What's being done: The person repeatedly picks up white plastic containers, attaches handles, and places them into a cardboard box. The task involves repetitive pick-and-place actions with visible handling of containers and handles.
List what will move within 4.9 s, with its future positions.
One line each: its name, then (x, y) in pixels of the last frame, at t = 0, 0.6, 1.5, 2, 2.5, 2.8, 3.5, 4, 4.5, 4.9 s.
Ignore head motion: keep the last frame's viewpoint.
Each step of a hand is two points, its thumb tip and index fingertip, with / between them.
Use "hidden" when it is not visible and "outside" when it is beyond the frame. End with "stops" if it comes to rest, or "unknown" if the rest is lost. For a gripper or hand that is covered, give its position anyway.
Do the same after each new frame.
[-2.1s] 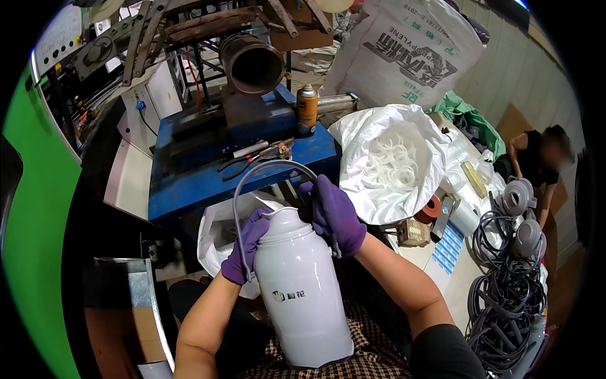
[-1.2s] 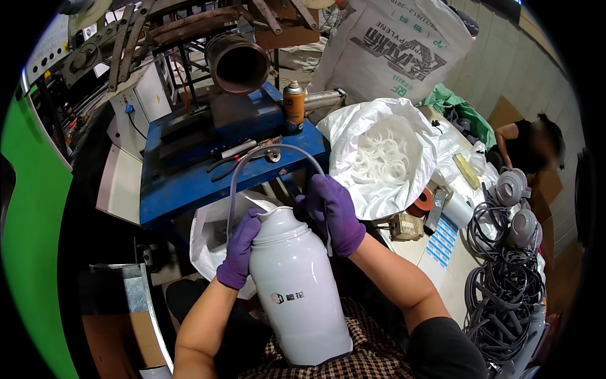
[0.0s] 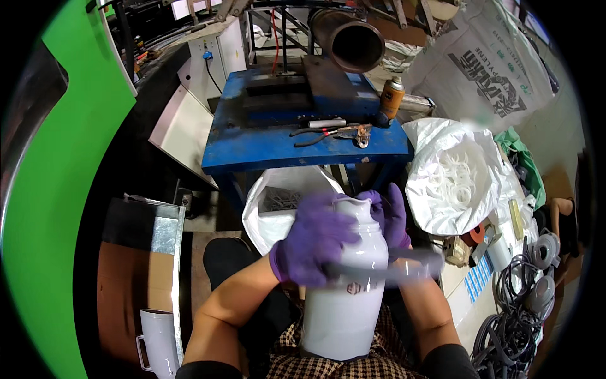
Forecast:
white plastic flask shell: (346, 280) (414, 247) hidden hidden (536, 222) stops
gray curved handle: (398, 270) hidden hidden hidden (547, 217) stops
white plastic flask shell: (159, 343) (158, 343) (157, 343) (158, 339) (150, 307) (147, 290) (153, 291) (334, 273) (306, 219) (315, 209)
left hand: (337, 244)/(348, 229) (294, 207)/(313, 196) (139, 353)/(143, 351) (170, 341)/(175, 342) (183, 294)/(183, 296) (144, 324)/(141, 325) (152, 284)/(135, 255) (301, 280)/(285, 233) (345, 257)/(350, 237) (344, 252)/(353, 236)
right hand: (394, 186)/(363, 198) (496, 220)/(491, 209) unknown

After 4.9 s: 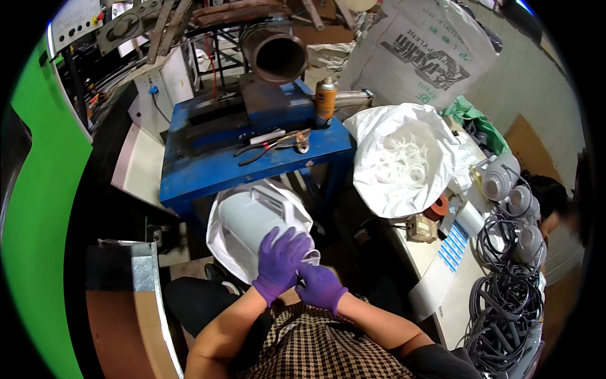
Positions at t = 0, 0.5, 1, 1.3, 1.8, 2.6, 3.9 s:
white plastic flask shell: (260, 223) (255, 232) (266, 230) (262, 226) (265, 230) (254, 237) (349, 226)
white silicone ring: hidden hidden hidden hidden (414, 173) (287, 258) hidden
left hand: (304, 256)/(307, 239) (275, 241)/(252, 217) (284, 240)/(264, 215) (282, 238)/(262, 214) (285, 240)/(264, 215) (294, 259)/(289, 235) (325, 293)/(336, 297)
right hand: (297, 284)/(292, 264) (383, 177)/(380, 167) (396, 157)/(397, 153) (418, 153)/(420, 145) (412, 175)/(413, 173) (290, 264)/(288, 261) (435, 261)/(440, 256)

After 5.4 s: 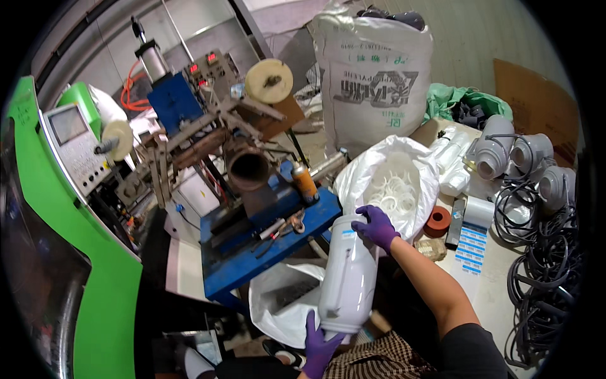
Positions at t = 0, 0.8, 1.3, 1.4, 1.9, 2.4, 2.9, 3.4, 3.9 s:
white plastic flask shell: (348, 275) (227, 220) (247, 163) (248, 163) (241, 175) stops
white plastic flask shell: (199, 364) (199, 364) (199, 364) (199, 364) (199, 364) (199, 364) (196, 371) (207, 358) (300, 306)
small blue sticker: (347, 233) (250, 169) hidden hidden hidden hidden hidden hidden hidden
left hand: (336, 336)/(305, 315) (226, 272)/(203, 262) (257, 196)/(260, 185) (257, 198)/(261, 187) (250, 276)/(239, 258) outside outside outside (319, 343)/(284, 298)
right hand: (349, 230)/(355, 215) (402, 236)/(403, 224) (405, 232)/(414, 221) (403, 235)/(413, 222) (409, 237)/(417, 217) (366, 294)/(361, 277) (363, 328)/(353, 318) (318, 354)/(304, 309) (312, 332)/(313, 295)

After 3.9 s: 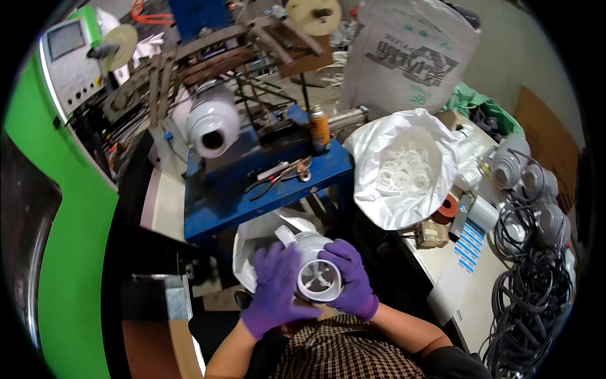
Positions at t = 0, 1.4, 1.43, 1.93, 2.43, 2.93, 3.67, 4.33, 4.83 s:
white plastic flask shell: (311, 265) (264, 255) (262, 252) (267, 258) (265, 256) (276, 267) (278, 263) (393, 206) (388, 203)
white silicone ring: hidden hidden hidden hidden (407, 168) (298, 271) hidden hidden hidden
left hand: (317, 309)/(289, 252) (308, 278)/(311, 263) (306, 276)/(308, 261) (302, 275)/(290, 253) (286, 268)/(269, 246) (300, 283)/(285, 257) (296, 291)/(289, 270) (321, 303)/(325, 288) (314, 269)/(330, 253)
right hand: (313, 296)/(324, 254) (300, 301)/(297, 292) (296, 301)/(294, 293) (317, 286)/(304, 278) (403, 188)/(403, 187) (303, 288)/(295, 276) (291, 302)/(289, 297) (453, 306)/(457, 292) (442, 308)/(448, 287)

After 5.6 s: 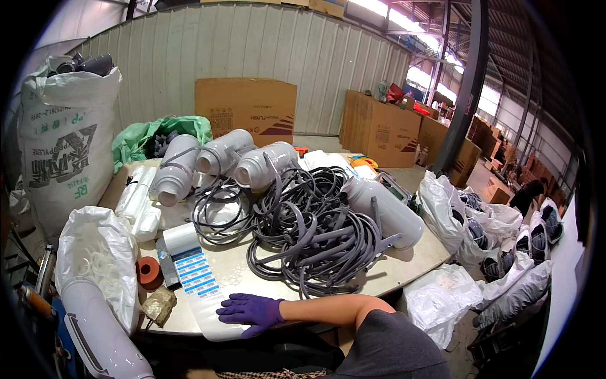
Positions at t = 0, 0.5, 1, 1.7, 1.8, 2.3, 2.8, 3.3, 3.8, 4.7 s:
white plastic flask shell: (102, 332) (96, 340) (98, 354) (103, 356) (102, 357) (97, 364) (96, 354) (66, 301) (77, 295) (82, 322)
small blue sticker: hidden hidden hidden (217, 310) (202, 310) (96, 300) (73, 318) hidden hidden hidden
left hand: outside outside outside outside outside outside outside (182, 351)/(165, 327) (203, 344)/(191, 318) (215, 352)/(201, 324)
right hand: (245, 336)/(221, 316) (234, 328)/(225, 319) (227, 325)/(219, 314) (221, 310)/(219, 307) (202, 312)/(200, 306) (94, 297)/(100, 299) (128, 319)/(113, 288) (259, 337)/(234, 318) unknown

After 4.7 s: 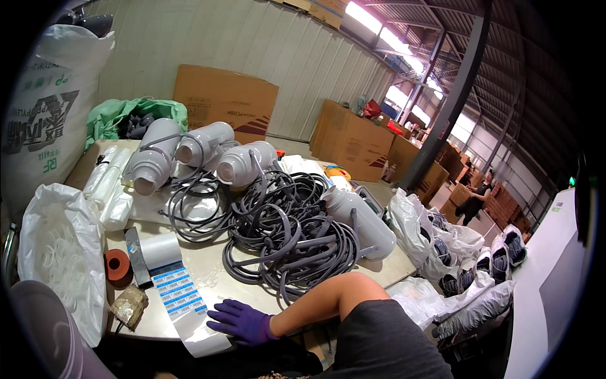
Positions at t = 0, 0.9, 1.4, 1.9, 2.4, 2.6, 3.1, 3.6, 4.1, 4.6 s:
gray curved handle: hidden hidden hidden hidden hidden hidden hidden hidden (211, 218) (60, 188)
left hand: (193, 359)/(180, 330) outside unknown
right hand: (237, 341)/(210, 321) (218, 342)/(204, 347) unknown

